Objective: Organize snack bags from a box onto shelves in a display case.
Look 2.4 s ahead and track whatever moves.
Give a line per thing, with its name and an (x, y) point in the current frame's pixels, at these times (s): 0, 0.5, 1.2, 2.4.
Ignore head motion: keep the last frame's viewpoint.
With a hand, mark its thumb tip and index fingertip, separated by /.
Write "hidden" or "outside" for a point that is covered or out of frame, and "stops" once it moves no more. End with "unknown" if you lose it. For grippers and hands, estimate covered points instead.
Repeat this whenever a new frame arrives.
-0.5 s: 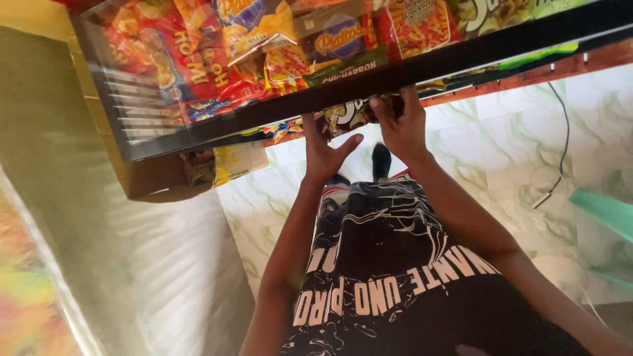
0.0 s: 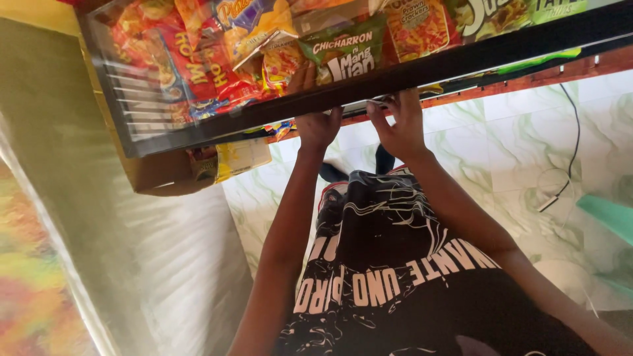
green Mang Juan chicharron bag: (348, 59) (350, 52) (350, 54) (378, 43)
left hand: (337, 98)/(312, 67) (343, 82)/(315, 53) (338, 91)/(302, 64) (337, 117)/(319, 103)
right hand: (371, 107)/(380, 85) (382, 102)/(382, 83) (376, 115)/(376, 98) (379, 138)/(381, 120)

